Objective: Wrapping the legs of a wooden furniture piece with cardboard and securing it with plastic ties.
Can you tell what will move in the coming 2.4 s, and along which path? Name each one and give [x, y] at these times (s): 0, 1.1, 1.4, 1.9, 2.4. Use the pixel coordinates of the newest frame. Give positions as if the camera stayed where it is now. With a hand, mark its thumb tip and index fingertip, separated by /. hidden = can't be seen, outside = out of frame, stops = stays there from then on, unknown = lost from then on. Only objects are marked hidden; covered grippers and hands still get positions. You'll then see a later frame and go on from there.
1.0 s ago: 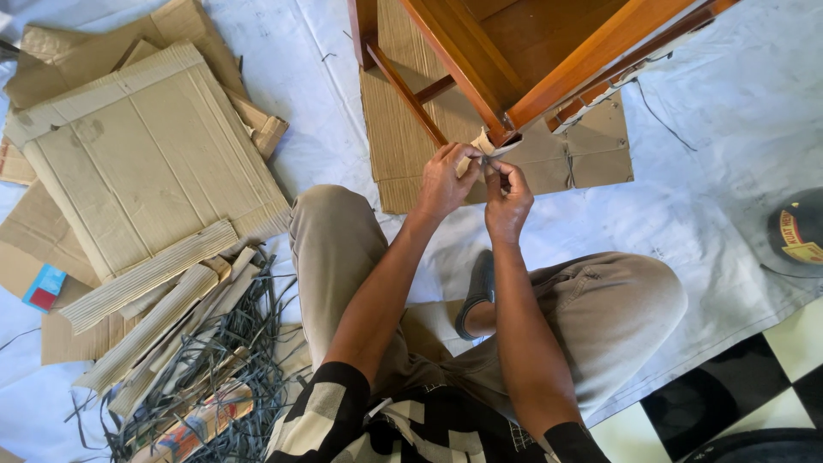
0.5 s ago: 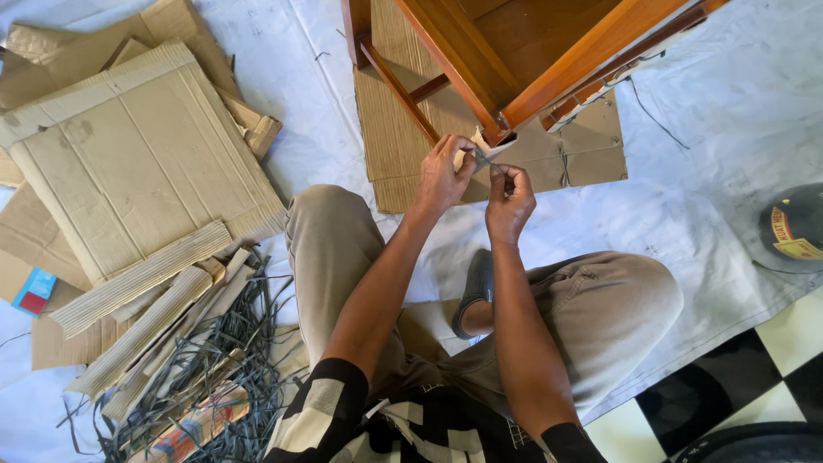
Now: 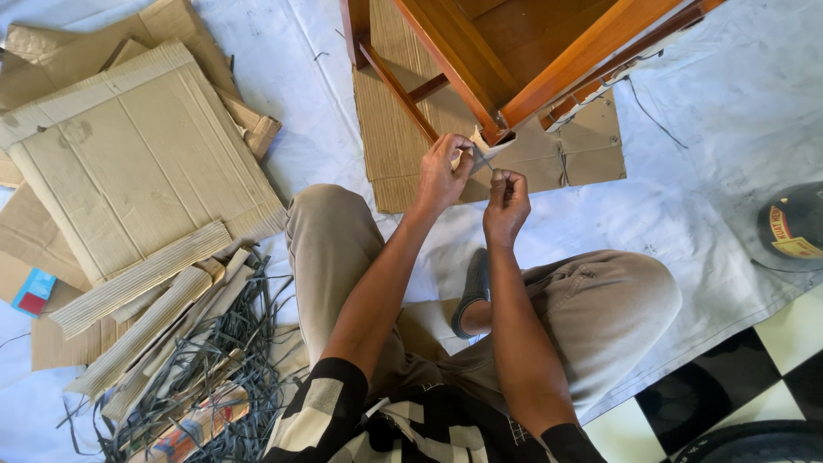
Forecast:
short thin plastic tie strip: [487, 163] [469, 191] [448, 209] [423, 240] [388, 257]
left hand: [468, 154]/[470, 148] [460, 184]/[455, 178] [442, 215]/[436, 211] [417, 246]/[413, 241] [382, 262]/[377, 259]
right hand: [501, 173]/[497, 178] [476, 195]/[472, 200] [452, 211]/[451, 216] [424, 230]/[424, 233] [391, 250]/[390, 252]

